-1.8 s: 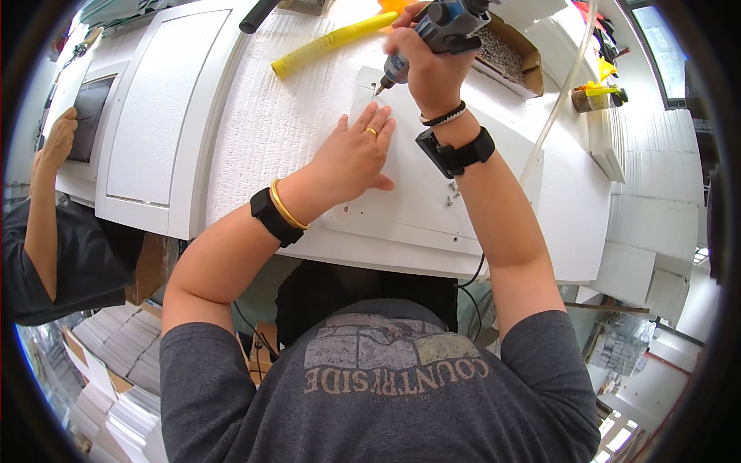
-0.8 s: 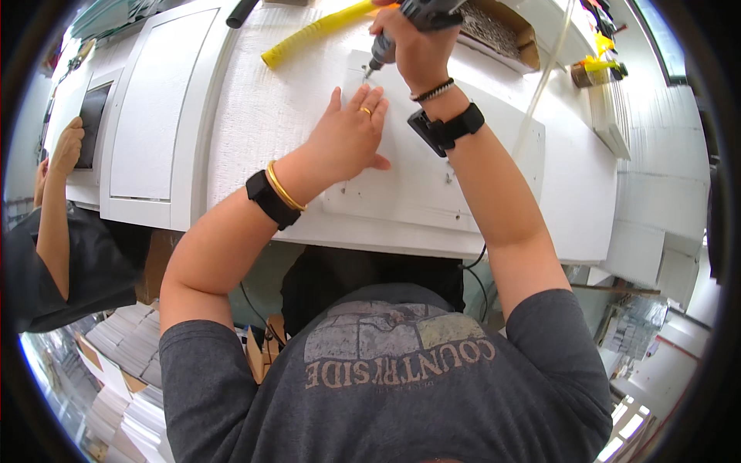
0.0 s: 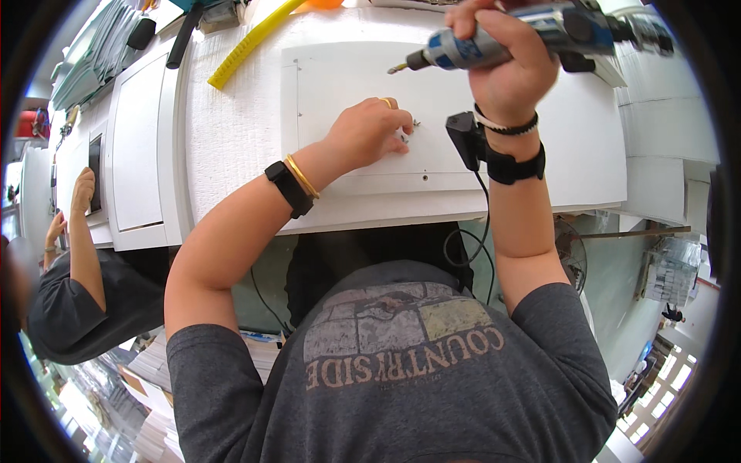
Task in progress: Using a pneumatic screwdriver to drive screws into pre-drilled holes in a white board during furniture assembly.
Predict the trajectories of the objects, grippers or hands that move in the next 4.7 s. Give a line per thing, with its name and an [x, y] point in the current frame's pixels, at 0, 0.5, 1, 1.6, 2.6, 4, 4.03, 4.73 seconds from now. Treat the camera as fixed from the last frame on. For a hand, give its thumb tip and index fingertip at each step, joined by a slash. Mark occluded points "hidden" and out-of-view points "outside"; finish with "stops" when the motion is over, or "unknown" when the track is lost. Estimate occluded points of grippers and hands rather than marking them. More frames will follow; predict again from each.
blue and silver pneumatic screwdriver: [533, 37] [564, 112] [553, 80] [510, 91] [526, 99] outside outside outside
small metal screw: hidden [404, 127] [375, 103] [336, 101] [332, 91] [311, 54] [310, 55] [305, 58]
left hand: [400, 144]/[404, 132] [403, 137]/[400, 130] [368, 101]/[366, 97] [312, 91]/[325, 87] [310, 88]/[326, 78] unknown
right hand: [494, 17]/outside [542, 104]/[549, 67] [520, 68]/[530, 31] [439, 80]/[474, 35] [460, 81]/[505, 35] outside outside outside

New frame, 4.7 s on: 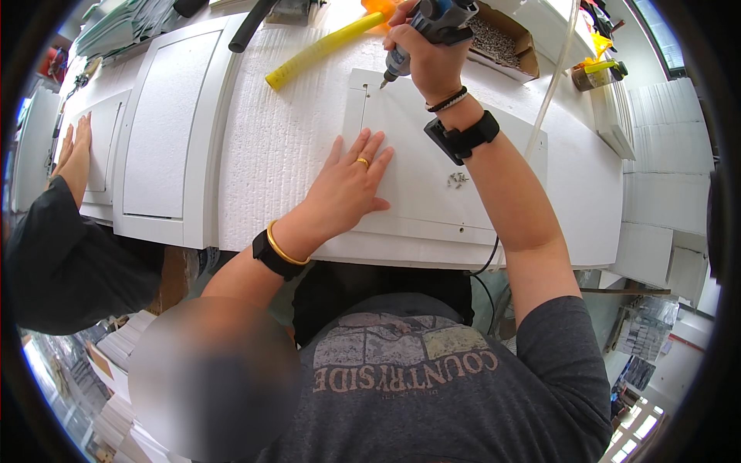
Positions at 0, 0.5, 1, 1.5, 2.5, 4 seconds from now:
blue and silver pneumatic screwdriver: [431, 23] [419, 24] [412, 38] [500, 93] [585, 246] [575, 283]
small metal screw: hidden hidden hidden hidden [424, 172] [448, 222]
right hand: [397, 26]/[401, 18] [379, 30]/[382, 28] [402, 14]/[402, 10] [490, 71]/[500, 47] [565, 234]/[578, 215] [572, 279]/[595, 256]

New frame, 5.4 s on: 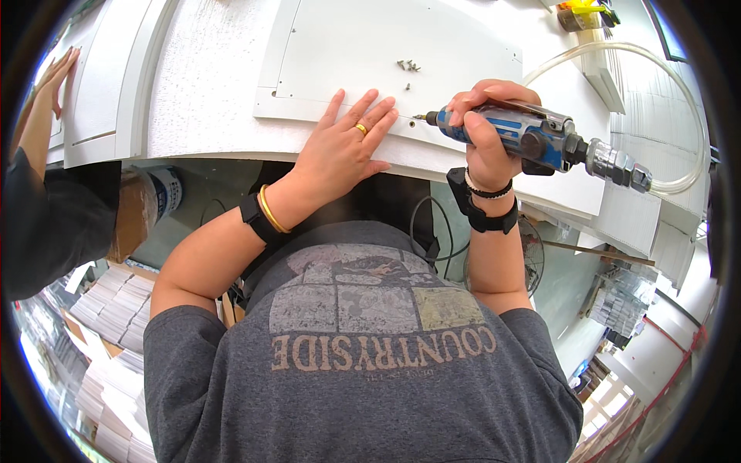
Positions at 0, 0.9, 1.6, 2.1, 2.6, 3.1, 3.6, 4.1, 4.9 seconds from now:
blue and silver pneumatic screwdriver: [521, 134] [517, 102] [557, 144] [540, 131] [502, 100] [405, 25] outside outside outside
small metal screw: [408, 87] [408, 87] [405, 107] [357, 105] [338, 110] [270, 82] [261, 83] [262, 83] [270, 85]
left hand: [382, 166]/[397, 113] [390, 145]/[401, 100] [401, 96]/[399, 92] [343, 88]/[355, 115] [319, 89]/[339, 119] [308, 143]/[305, 123] [317, 177]/[319, 119] [320, 179]/[320, 119] [324, 182]/[322, 121]
right hand: [472, 116]/[496, 89] [457, 93]/[471, 69] [523, 127]/[550, 95] [510, 119]/[545, 71] [481, 94]/[508, 39] [340, 38]/outside [269, 36]/outside [262, 38]/outside [262, 42]/[275, 11]

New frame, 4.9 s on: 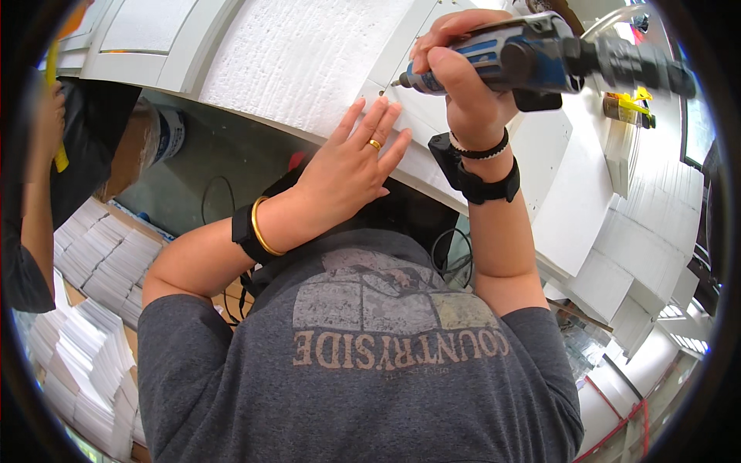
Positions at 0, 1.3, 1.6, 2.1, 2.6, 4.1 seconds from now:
blue and silver pneumatic screwdriver: [515, 58] [615, 226] [615, 227] [596, 235] [593, 221] [544, 126]
small metal screw: hidden [459, 93] [453, 94] [406, 116] [407, 113] [399, 102]
left hand: [381, 190]/[406, 135] [478, 107]/[476, 98] [474, 107]/[465, 100] [416, 105]/[429, 124] [408, 100]/[429, 116] [369, 154]/[379, 125]
right hand: [433, 52]/[455, 29] [602, 220]/[622, 193] [596, 217]/[617, 192] [578, 222]/[619, 201] [569, 211]/[617, 188] [486, 96]/[510, 72]

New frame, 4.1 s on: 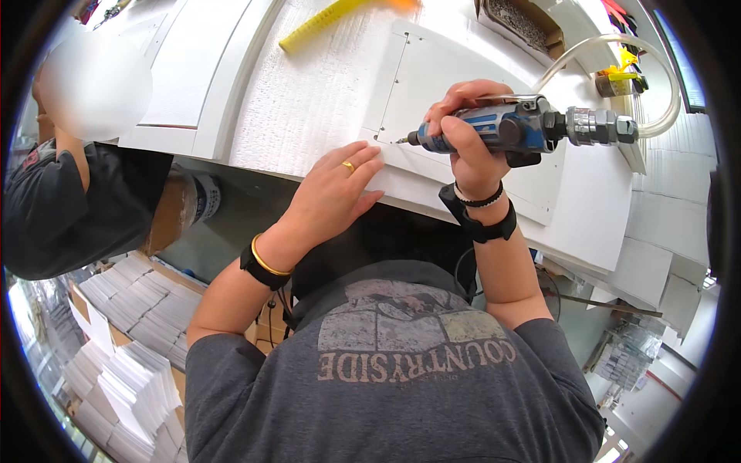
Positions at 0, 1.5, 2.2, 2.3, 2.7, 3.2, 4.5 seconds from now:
blue and silver pneumatic screwdriver: [507, 128] [512, 112] [604, 257] [601, 255] [596, 202] [616, 203] [614, 240]
bunch of small metal screws: hidden hidden [484, 127] [486, 128] [479, 113] [510, 113] [520, 182]
left hand: [378, 192]/[380, 166] [387, 191]/[388, 149] [479, 138]/[477, 124] [480, 136]/[477, 127] [473, 119]/[466, 114] [495, 94]/[497, 102] [515, 166]/[514, 179]
right hand: [450, 120]/[465, 91] [452, 125]/[454, 91] [592, 249]/[606, 229] [587, 248]/[600, 228] [586, 195]/[592, 172] [602, 192]/[613, 174] [602, 219]/[613, 211]

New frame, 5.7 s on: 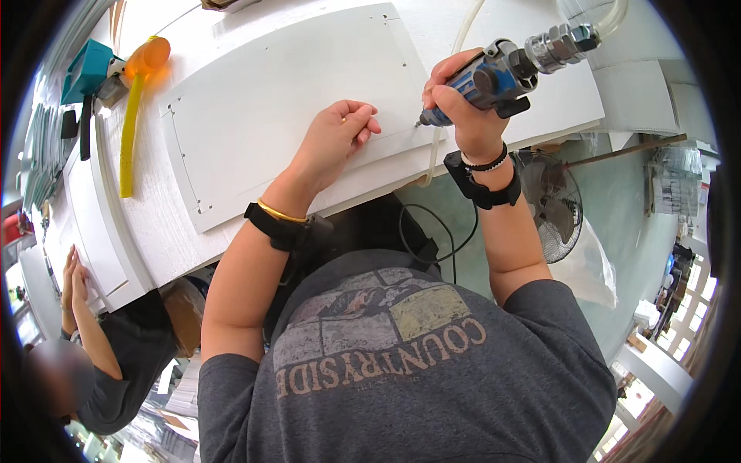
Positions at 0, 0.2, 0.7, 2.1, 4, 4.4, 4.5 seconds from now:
blue and silver pneumatic screwdriver: [492, 79] [500, 73] [543, 104] [547, 98] [527, 68] [544, 90] [543, 88]
bunch of small metal screws: [359, 125] [359, 126] [371, 131] [381, 127] [369, 127] stops
small metal screw: hidden hidden [393, 115] [430, 109] [424, 112] stops
left hand: [368, 107]/[377, 113] [370, 107]/[377, 111] [382, 104]/[392, 118] [389, 116]/[400, 112] [381, 101]/[390, 110] [374, 96]/[386, 109] [372, 94]/[384, 107]
right hand: [433, 91]/[440, 78] [447, 79]/[446, 65] [511, 93]/[524, 54] [500, 85]/[505, 64] [503, 59]/[504, 34] [516, 79]/[526, 39] [511, 78]/[522, 36]

